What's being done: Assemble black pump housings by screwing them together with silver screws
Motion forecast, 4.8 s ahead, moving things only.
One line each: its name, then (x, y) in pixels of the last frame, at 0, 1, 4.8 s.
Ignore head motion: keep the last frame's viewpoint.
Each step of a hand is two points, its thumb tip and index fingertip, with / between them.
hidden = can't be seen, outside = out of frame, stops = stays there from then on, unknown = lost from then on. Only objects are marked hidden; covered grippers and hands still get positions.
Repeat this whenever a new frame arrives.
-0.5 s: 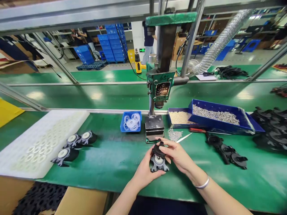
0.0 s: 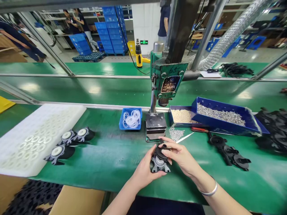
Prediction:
black pump cover with spout: (161, 152) (164, 159) hidden
left hand: (164, 174)/(155, 147) (165, 176)/(162, 156) unknown
right hand: (163, 153)/(159, 147) (161, 161)/(169, 161) unknown

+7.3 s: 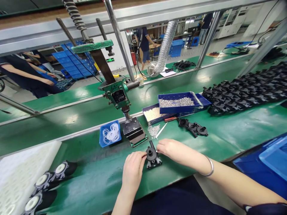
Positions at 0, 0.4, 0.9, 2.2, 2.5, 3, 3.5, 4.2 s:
left hand: (145, 157)/(147, 156) (143, 158)/(145, 156) (144, 159)/(144, 152) (150, 163)/(146, 150) (150, 165)/(146, 153) (151, 166)/(148, 156) stops
right hand: (159, 150)/(162, 154) (159, 149)/(163, 152) (154, 145)/(155, 148) (151, 142)/(151, 146) (155, 150)/(154, 151) (156, 164)/(153, 165) (160, 164)/(157, 165) (160, 164)/(156, 165)

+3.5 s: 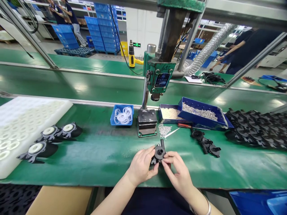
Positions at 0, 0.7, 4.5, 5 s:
right hand: (166, 164)/(164, 164) (166, 164)/(162, 163) outside (256, 186)/(280, 180)

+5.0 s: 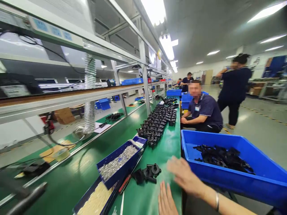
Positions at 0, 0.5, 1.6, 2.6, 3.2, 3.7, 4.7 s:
left hand: (175, 207)/(168, 184) outside/(174, 187) (181, 208)/(183, 192) (189, 210)/(186, 193) (178, 209)/(182, 195) outside/(170, 197) (95, 179)/(91, 177)
right hand: (183, 172)/(179, 161) (202, 193)/(189, 188) (224, 194)/(217, 174) outside/(212, 214) (197, 176)/(197, 175) (195, 182)/(198, 182) unknown

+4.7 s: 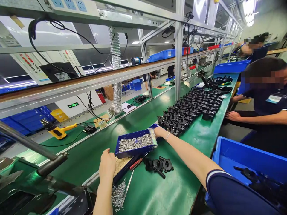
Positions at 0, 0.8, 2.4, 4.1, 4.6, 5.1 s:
left hand: (111, 153)/(111, 150) (110, 158)/(111, 158) outside outside outside outside

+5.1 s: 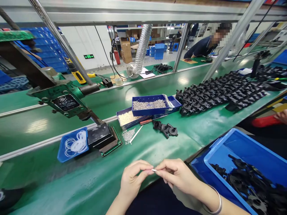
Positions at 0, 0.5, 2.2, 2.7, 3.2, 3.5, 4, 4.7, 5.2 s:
black pump cover with spout: (157, 125) (157, 125) (146, 154) (147, 157) (144, 159) (144, 158) (143, 158) (142, 158) (145, 159)
thin white shaft pin: (154, 170) (151, 167) hidden (181, 164) (149, 160) (149, 160) (146, 161) (146, 160) (150, 170)
left hand: (152, 171)/(153, 171) (152, 170)/(151, 161) (147, 154)/(149, 151) (144, 157)/(143, 159) (136, 155)/(144, 154) (135, 157)/(143, 154) (136, 160)/(141, 150) (144, 164)/(144, 151) (140, 168)/(144, 159)
right hand: (157, 172)/(156, 175) (154, 165)/(156, 167) unknown

